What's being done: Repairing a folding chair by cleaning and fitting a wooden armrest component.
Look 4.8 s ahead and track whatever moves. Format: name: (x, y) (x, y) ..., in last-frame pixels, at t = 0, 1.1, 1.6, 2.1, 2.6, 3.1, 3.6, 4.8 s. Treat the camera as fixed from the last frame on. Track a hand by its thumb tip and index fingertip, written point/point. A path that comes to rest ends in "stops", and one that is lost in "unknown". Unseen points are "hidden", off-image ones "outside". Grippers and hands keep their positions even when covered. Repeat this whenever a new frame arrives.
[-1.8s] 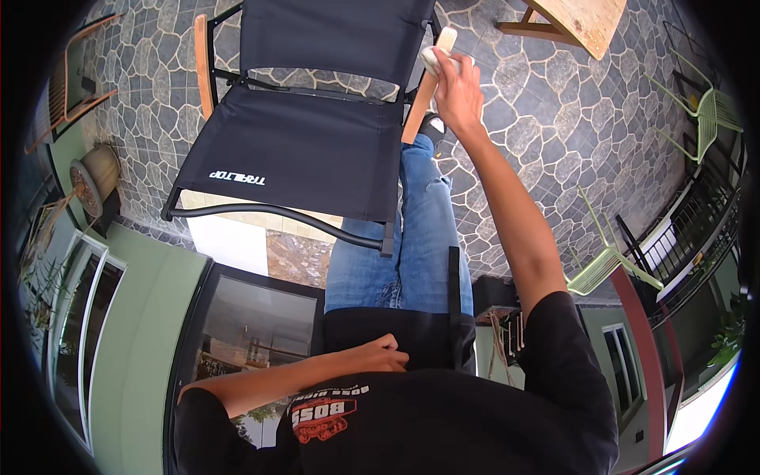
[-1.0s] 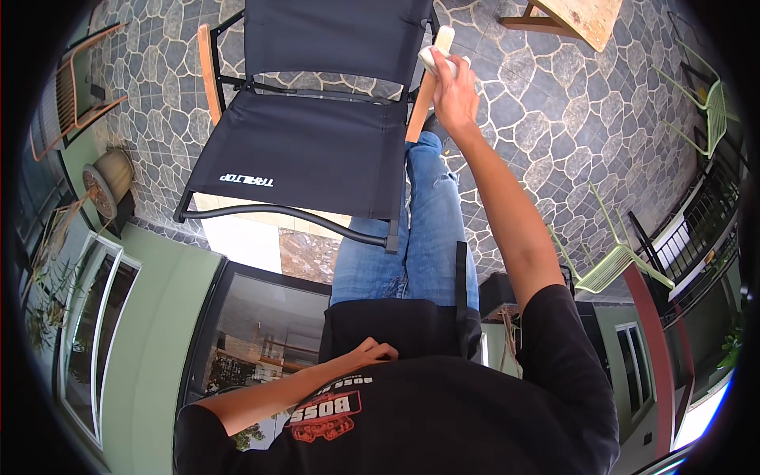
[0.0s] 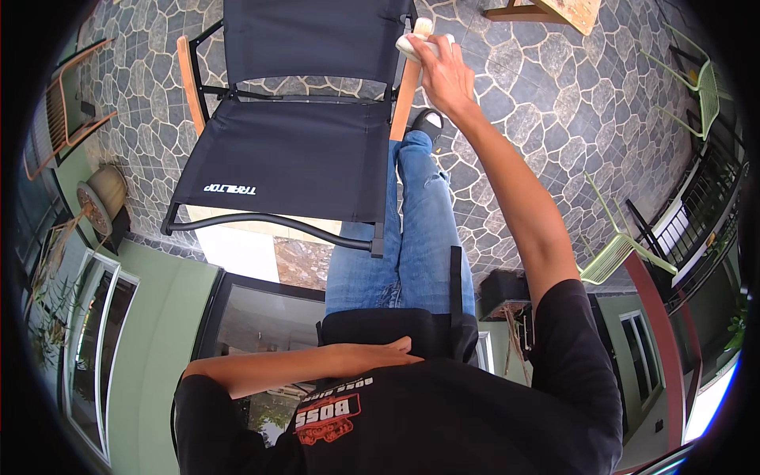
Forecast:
small white folded cloth: (411, 45) (412, 54) (399, 130) (420, 18) (400, 108) (412, 86) (409, 108) (401, 103)
left hand: (394, 372)/(420, 361) (375, 259)/(384, 251) (307, 183)/(308, 194) (301, 177)/(303, 196) (304, 178)/(306, 198) (308, 179)/(309, 198) (308, 172)/(309, 195) (258, 181)/(259, 191)
right hand: (421, 60)/(407, 37) (413, 79)/(412, 53) (399, 143)/(396, 120) (429, 31)/(422, 10) (412, 116)/(406, 99) (420, 102)/(409, 81) (423, 115)/(410, 101) (401, 105)/(397, 106)

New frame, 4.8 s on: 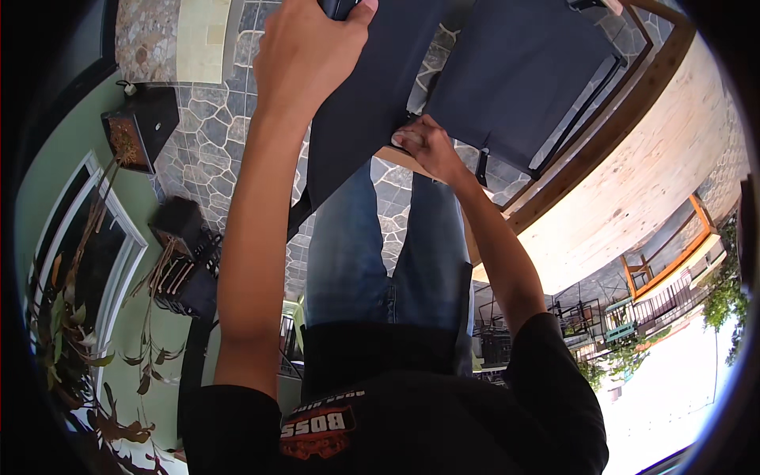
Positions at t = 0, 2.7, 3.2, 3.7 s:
small white folded cloth: (404, 138) (497, 185) (429, 149) (418, 139)
right hand: (403, 140)/(399, 130) (496, 185)/(494, 178) (431, 153)/(423, 146) (423, 144)/(419, 137)

